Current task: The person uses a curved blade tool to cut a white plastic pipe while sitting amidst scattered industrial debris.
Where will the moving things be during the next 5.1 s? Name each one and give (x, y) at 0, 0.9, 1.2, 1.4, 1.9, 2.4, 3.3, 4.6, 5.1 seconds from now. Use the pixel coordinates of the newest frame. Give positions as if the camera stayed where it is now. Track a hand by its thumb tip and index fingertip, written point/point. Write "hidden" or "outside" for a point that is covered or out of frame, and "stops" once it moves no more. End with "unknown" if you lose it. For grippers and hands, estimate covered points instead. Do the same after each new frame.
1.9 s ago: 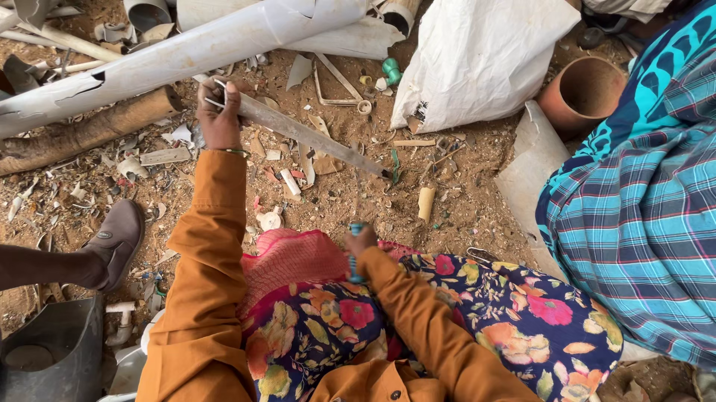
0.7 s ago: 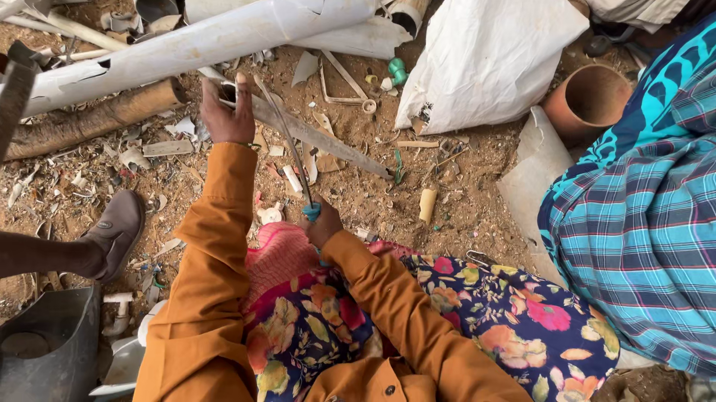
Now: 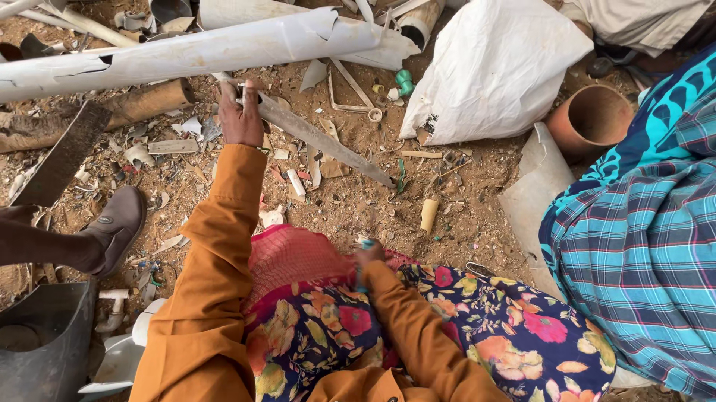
curved sickle with blue handle: (366, 229) (313, 180) (370, 224) (307, 184) (312, 194) (318, 207) (357, 216) (340, 198) (326, 187)
left hand: (247, 78)/(247, 89) (258, 81)/(250, 93) (252, 82)/(245, 93) (249, 81)/(240, 90) (242, 89)/(230, 91) (239, 92)/(231, 98) (258, 68)/(238, 92) (273, 73)/(264, 82) (285, 82)/(261, 79)
right hand: (355, 247)/(363, 234) (306, 227)/(311, 218) (357, 247)/(364, 238) (309, 226)/(312, 216) (308, 225)/(314, 216) (316, 238)/(321, 232) (343, 245)/(348, 237) (317, 236)/(323, 234) (304, 230)/(311, 233)

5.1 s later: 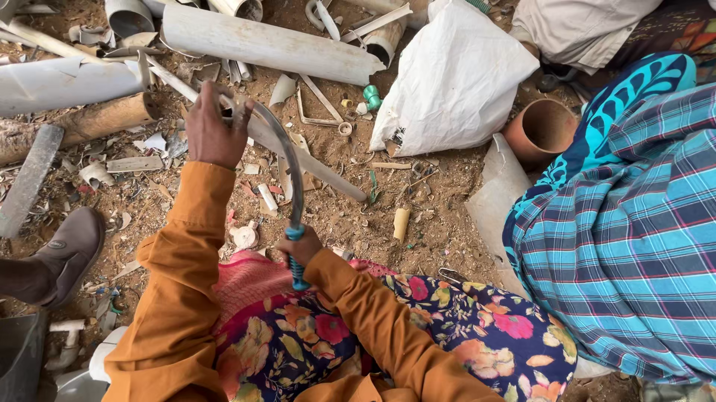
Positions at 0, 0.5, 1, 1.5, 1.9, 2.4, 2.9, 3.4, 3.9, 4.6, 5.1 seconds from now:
narrow grey-white plastic pipe: (294, 154) (297, 150) (295, 156) (286, 154) (280, 150) (282, 153) (282, 152) (283, 145) (280, 154) (285, 159) (287, 157)
curved sickle with blue handle: (298, 201) (289, 193) (292, 197) (302, 203) (341, 230) (330, 234) (332, 237) (317, 236) (299, 221) (299, 216) (289, 205)
left hand: (252, 99)/(228, 97) (247, 94)/(224, 98) (253, 95)/(231, 101) (235, 92)/(225, 89) (223, 90)/(222, 94) (215, 92)/(214, 99) (207, 113)/(210, 106) (217, 99)/(211, 96) (201, 104)/(196, 105) (204, 113)/(195, 107) (213, 117)/(211, 113)
right hand: (277, 246)/(284, 248) (276, 242)/(284, 234) (282, 244)/(289, 228) (285, 245)/(290, 246) (326, 263)/(329, 259) (313, 261)/(315, 263) (317, 257)/(319, 260) (304, 261)/(308, 259) (295, 262)/(299, 263) (295, 259)/(299, 263) (289, 254)/(293, 256)

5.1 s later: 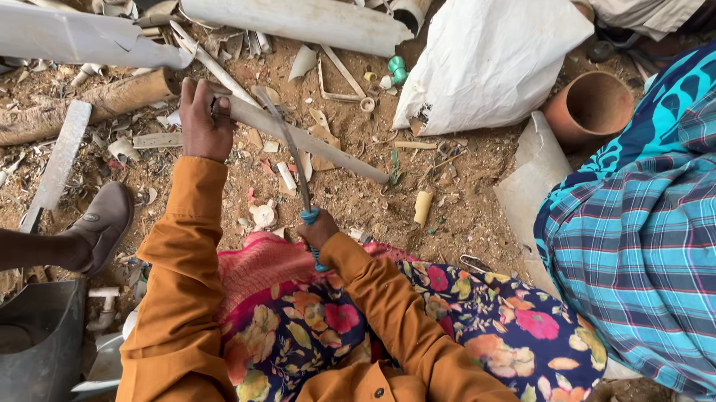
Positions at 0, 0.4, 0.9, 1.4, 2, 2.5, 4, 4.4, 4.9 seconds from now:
narrow grey-white plastic pipe: (298, 138) (302, 139) (297, 139) (297, 138) (288, 142) (284, 142) (288, 138) (291, 131) (282, 130)
curved sickle with blue handle: (304, 185) (313, 200) (320, 203) (312, 197) (351, 229) (371, 219) (348, 225) (367, 227) (367, 218)
left hand: (218, 97)/(216, 92) (236, 104)/(240, 98) (209, 88)/(212, 79) (223, 94)/(226, 93) (196, 84)/(194, 92) (190, 85)/(191, 90) (199, 74)/(201, 81) (240, 93)/(206, 70) (214, 73)/(194, 68)
right hand: (305, 234)/(309, 236) (305, 237)/(312, 230) (314, 246)/(318, 247) (300, 226)/(316, 220) (336, 248)/(337, 237) (349, 247)/(348, 246) (328, 243)/(332, 249) (351, 250)/(359, 242) (337, 247)/(340, 244)

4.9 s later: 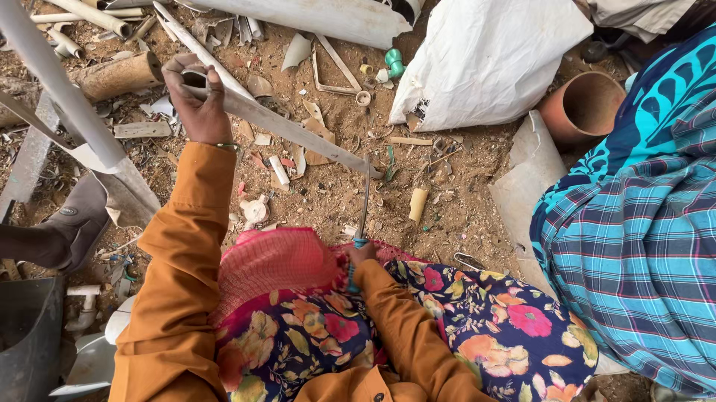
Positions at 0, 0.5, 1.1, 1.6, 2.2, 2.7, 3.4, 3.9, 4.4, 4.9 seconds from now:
narrow grey-white plastic pipe: (285, 128) (293, 121) (295, 116) (300, 113) (294, 125) (305, 122) (291, 121) stops
curved sickle with blue handle: (364, 218) (368, 215) (336, 205) (333, 190) (300, 181) (314, 180) (354, 222) (362, 218) (372, 215) (369, 214)
left hand: (216, 67)/(195, 61) (242, 74)/(205, 37) (246, 69)/(219, 52) (262, 66)/(229, 39) (249, 60)/(209, 58) (254, 74)/(235, 67) (226, 62)/(200, 62) (226, 62)/(195, 66) (232, 61)/(204, 65) (222, 59)/(197, 64)
right hand: (333, 247)/(336, 244) (343, 244)/(347, 244) (318, 232)/(321, 236) (311, 227)/(317, 224) (289, 224)/(291, 221) (300, 226)/(305, 224) (333, 243)/(337, 245) (331, 235)/(332, 235) (346, 244)/(346, 247) (333, 243)/(335, 246)

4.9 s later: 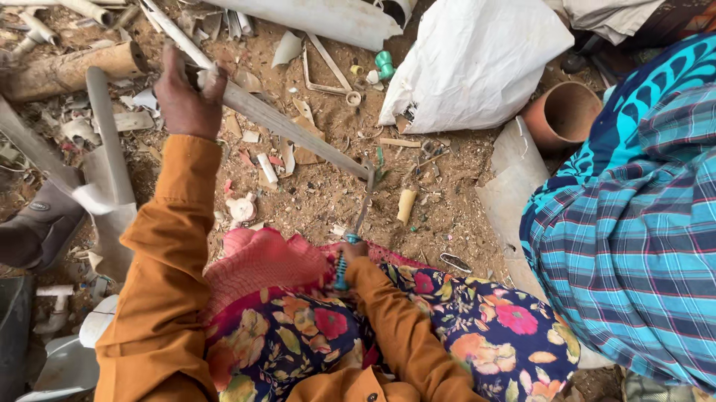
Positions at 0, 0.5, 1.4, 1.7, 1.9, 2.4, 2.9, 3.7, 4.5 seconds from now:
curved sickle with blue handle: (360, 218) (353, 216) (357, 216) (318, 203) (354, 209) (338, 219) (334, 215) (348, 224) (295, 182)
left hand: (220, 60)/(195, 65) (233, 63)/(202, 81) (246, 59)/(220, 81) (240, 52)/(220, 69) (189, 50)/(179, 72) (177, 61)/(179, 78) (184, 56)/(190, 64) (214, 68)/(198, 58) (222, 73)/(201, 55)
right hand: (325, 247)/(326, 249) (327, 248)/(327, 249) (334, 244)/(335, 245) (295, 241)/(299, 246) (334, 241)/(342, 230) (320, 243)/(322, 248) (318, 245)/(326, 242) (321, 253)/(326, 253) (290, 214)/(292, 225)

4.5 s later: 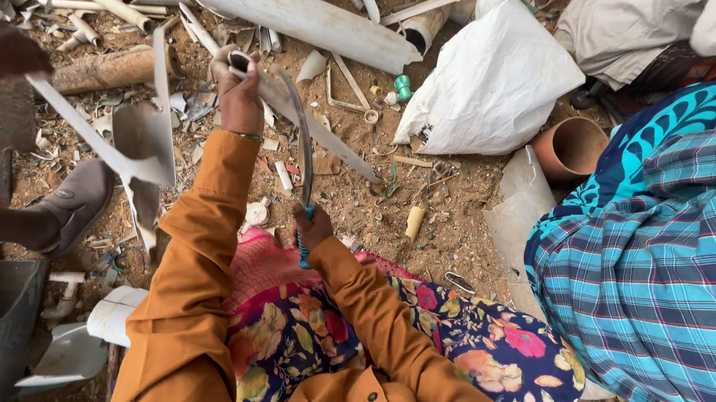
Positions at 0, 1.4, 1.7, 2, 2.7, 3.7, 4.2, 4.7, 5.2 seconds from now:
narrow grey-white plastic pipe: (307, 123) (313, 120) (300, 122) (301, 122) (299, 129) (302, 162) (277, 168) (262, 170) (263, 211)
curved sickle with blue handle: (308, 179) (318, 178) (349, 207) (345, 217) (326, 207) (346, 201) (356, 218) (377, 214) (396, 227)
left hand: (253, 65)/(235, 47) (292, 63)/(248, 56) (271, 55)/(229, 59) (263, 53)/(224, 57) (255, 62)/(226, 65) (211, 135)/(178, 122) (174, 151)/(147, 138) (185, 157)/(151, 142) (195, 194)/(168, 185)
right hand: (300, 209)/(300, 220) (299, 220)/(302, 225) (325, 240)/(329, 239) (320, 243)/(323, 247) (310, 239)/(314, 243) (342, 245)/(348, 250) (349, 252)/(347, 248) (366, 247)/(365, 250) (376, 265)/(382, 265)

